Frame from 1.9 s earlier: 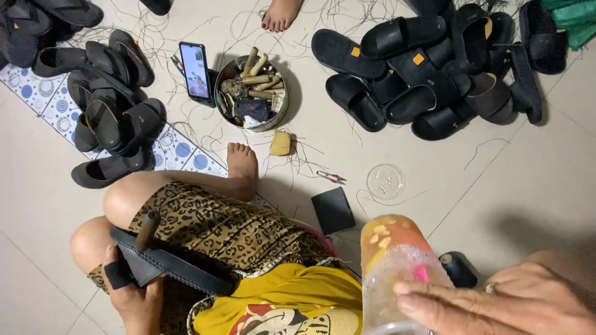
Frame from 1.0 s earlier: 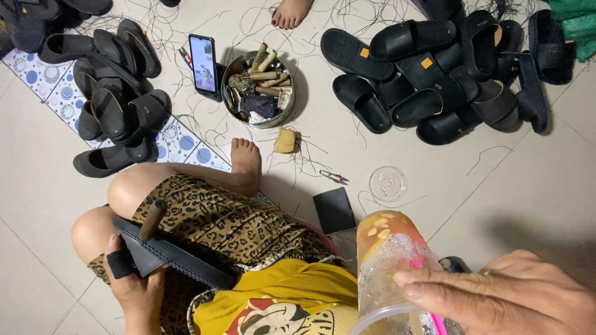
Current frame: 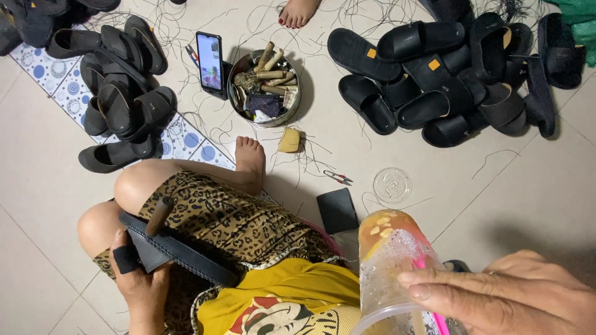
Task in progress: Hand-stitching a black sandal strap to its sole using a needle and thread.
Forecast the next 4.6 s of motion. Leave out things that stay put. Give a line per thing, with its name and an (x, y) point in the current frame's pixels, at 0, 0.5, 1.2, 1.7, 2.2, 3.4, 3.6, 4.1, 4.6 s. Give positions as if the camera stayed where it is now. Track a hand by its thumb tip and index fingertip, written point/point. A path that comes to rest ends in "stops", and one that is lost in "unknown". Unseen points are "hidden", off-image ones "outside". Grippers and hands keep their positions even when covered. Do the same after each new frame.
clear plastic drink cup with pink straw: (402, 276) (401, 276) (461, 252) (492, 153) (413, 180) (357, 201) stops
black slide sandal with silver logo: (175, 249) (176, 249) (175, 249) (174, 248) (176, 248) (170, 252) (158, 256) (163, 252) (174, 252)
wooden-handled stitching awl: (159, 216) (160, 216) (161, 215) (163, 214) (164, 214) (176, 214) (128, 234) hidden hidden
left hand: (164, 252)/(121, 234) (163, 252)/(122, 234) (165, 252)/(120, 233) (165, 251)/(120, 232) (165, 250)/(122, 232) (166, 267)/(131, 257) (144, 287)/(135, 292) (133, 307)/(141, 304) (193, 260)/(185, 259)
right hand: outside/(417, 282) outside/(413, 281) (511, 217)/(472, 191) (546, 151)/(541, 130) (432, 179)/(441, 166) (242, 159)/(232, 157) (158, 227)/(135, 225) (181, 232)/(162, 234) (162, 243)/(165, 232)

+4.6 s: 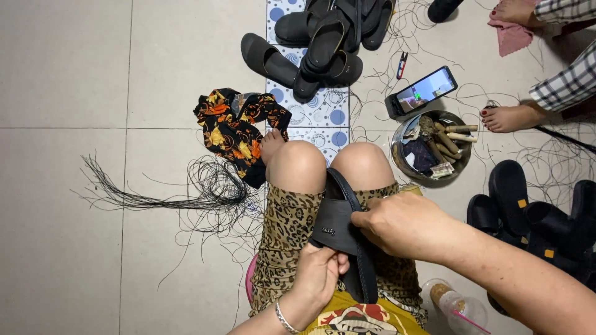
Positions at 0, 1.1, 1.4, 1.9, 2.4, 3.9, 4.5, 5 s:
left hand: (338, 247)/(334, 240) (333, 266)/(336, 263) (303, 276)/(305, 275) (335, 245)/(330, 246) (340, 248)/(338, 254) (284, 306)/(285, 301) (337, 243)/(334, 240) (342, 246)/(339, 252)
right hand: (364, 230)/(371, 224) (392, 239)/(370, 224) (373, 234)/(367, 221) (368, 232)/(372, 221) (375, 236)/(367, 222) (368, 231)/(364, 217) (366, 228)/(367, 219) (385, 239)/(368, 222)

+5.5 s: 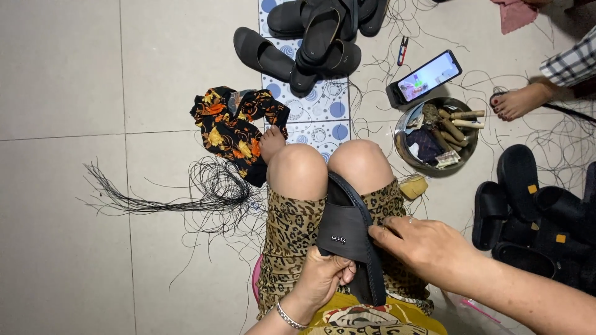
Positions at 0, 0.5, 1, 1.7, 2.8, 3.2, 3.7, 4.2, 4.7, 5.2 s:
left hand: (351, 256)/(350, 265) (354, 249)/(351, 256) (269, 296)/(267, 302) (245, 251)/(237, 242) (348, 246)/(346, 249) (349, 253)/(344, 265) (297, 266)/(299, 263) (298, 266)/(300, 264) (218, 270)/(214, 269) (351, 301)/(357, 290)
right hand: (400, 246)/(374, 230) (379, 243)/(371, 227) (376, 241)/(372, 226) (370, 238)/(370, 225) (371, 233)/(376, 227) (469, 257)/(414, 218) (419, 289)/(427, 300) (400, 278)/(395, 278) (525, 175)/(526, 171) (386, 237)/(377, 207)

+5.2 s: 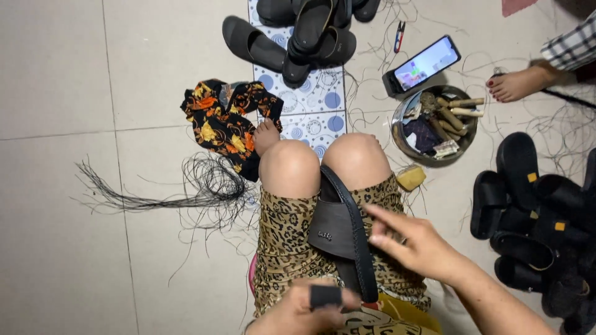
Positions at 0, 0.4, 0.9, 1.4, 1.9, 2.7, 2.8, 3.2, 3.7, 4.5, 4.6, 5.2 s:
left hand: (341, 310)/(348, 298) (325, 282)/(297, 296) (271, 254)/(237, 215) (352, 247)/(333, 211) (297, 263)/(299, 257) (338, 254)/(332, 261) (330, 257)/(326, 267) (291, 260)/(296, 256) (283, 262)/(287, 257) (175, 256)/(173, 265) (194, 259)/(182, 252) (311, 270)/(291, 259)
right hand: (378, 241)/(370, 210) (398, 200)/(393, 239) (418, 227)/(404, 208) (411, 247)/(363, 228) (368, 241)/(370, 229) (460, 256)/(451, 241) (458, 255)/(441, 237) (380, 266)/(380, 264) (408, 226)/(393, 212) (526, 158)/(554, 143) (582, 165)/(581, 151) (379, 248)/(369, 247)

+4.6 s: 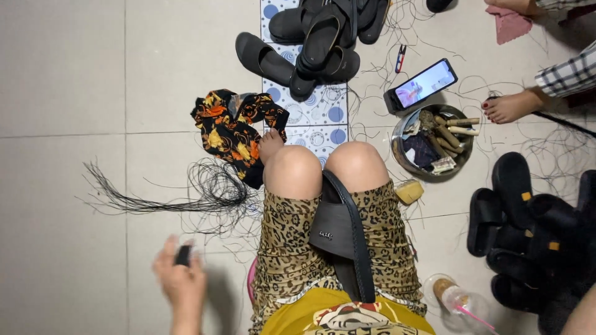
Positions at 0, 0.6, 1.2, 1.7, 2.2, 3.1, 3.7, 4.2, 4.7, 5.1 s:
black slide sandal with silver logo: (342, 234) (342, 234) (342, 234) (348, 236) (346, 234) (341, 239) (348, 244) (350, 241) (342, 238) (340, 238)
left hand: (197, 259)/(187, 251) (313, 270)/(293, 259) (241, 246)/(218, 227) (351, 256)/(336, 204) (339, 231)/(337, 198) (337, 260)/(331, 260) (343, 263)/(343, 277) (275, 251)/(279, 255) (297, 278)/(300, 281) (334, 264)/(330, 269)
right hand: (571, 179)/(570, 166) (378, 248)/(368, 247) (442, 199)/(444, 172) (397, 248)/(364, 226) (365, 236)/(365, 223) (359, 233)/(344, 209) (394, 250)/(361, 219) (395, 252)/(363, 216) (374, 244)/(349, 210) (365, 238)/(342, 207)

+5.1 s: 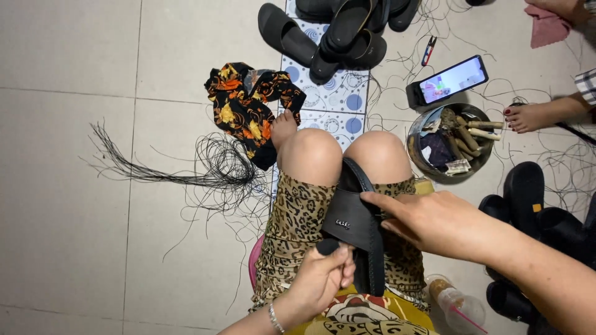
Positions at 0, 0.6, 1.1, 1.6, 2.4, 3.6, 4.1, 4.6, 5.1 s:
black stitching thread: hidden hidden hidden hidden hidden (336, 253) (318, 245) hidden hidden
left hand: (349, 251)/(345, 255) (360, 247)/(356, 258) (363, 245)/(358, 258) (239, 223)/(225, 209) (338, 256)/(336, 264) (323, 255)/(329, 253) (304, 246)/(306, 242) (288, 239)/(286, 221) (320, 249)/(300, 249)
right hand: (387, 229)/(365, 195) (410, 238)/(375, 212) (402, 236)/(375, 212) (393, 233)/(373, 209) (383, 227)/(373, 203) (419, 243)/(416, 227) (384, 232)/(376, 207) outside (400, 228)/(385, 229)

